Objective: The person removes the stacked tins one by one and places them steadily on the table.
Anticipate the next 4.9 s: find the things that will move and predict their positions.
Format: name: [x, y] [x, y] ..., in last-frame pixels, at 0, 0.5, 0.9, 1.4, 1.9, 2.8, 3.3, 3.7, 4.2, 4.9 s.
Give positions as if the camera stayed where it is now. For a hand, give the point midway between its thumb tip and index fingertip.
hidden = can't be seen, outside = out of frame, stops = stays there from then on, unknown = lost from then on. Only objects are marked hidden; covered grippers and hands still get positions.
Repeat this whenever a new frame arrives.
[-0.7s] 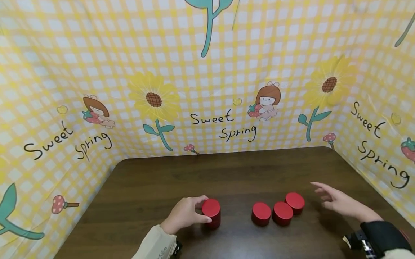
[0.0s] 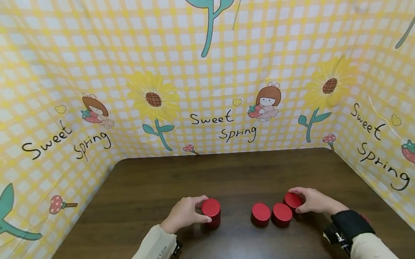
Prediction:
round red tin: [292, 203] [309, 207] [308, 211] stops
left hand: [204, 208] [204, 208] [204, 208] [204, 208] [204, 208] [200, 210] [201, 213] [202, 215] stops
right hand: [284, 201] [300, 204] [300, 209] [299, 209] [286, 189] [227, 200] [209, 207] [204, 208] [203, 208] [206, 206]

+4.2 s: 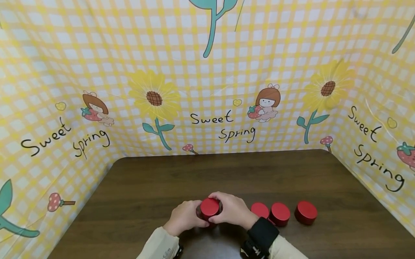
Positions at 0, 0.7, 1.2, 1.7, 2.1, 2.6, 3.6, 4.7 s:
round red tin: [209, 209] [213, 207] [223, 203] [227, 203] [234, 202] [251, 199] [280, 194] [312, 194]
round red tin: [211, 224] [211, 220] [211, 216] stops
right hand: [202, 207] [205, 205] [214, 201] [219, 201] [226, 199] [242, 197] [271, 194] [302, 194]

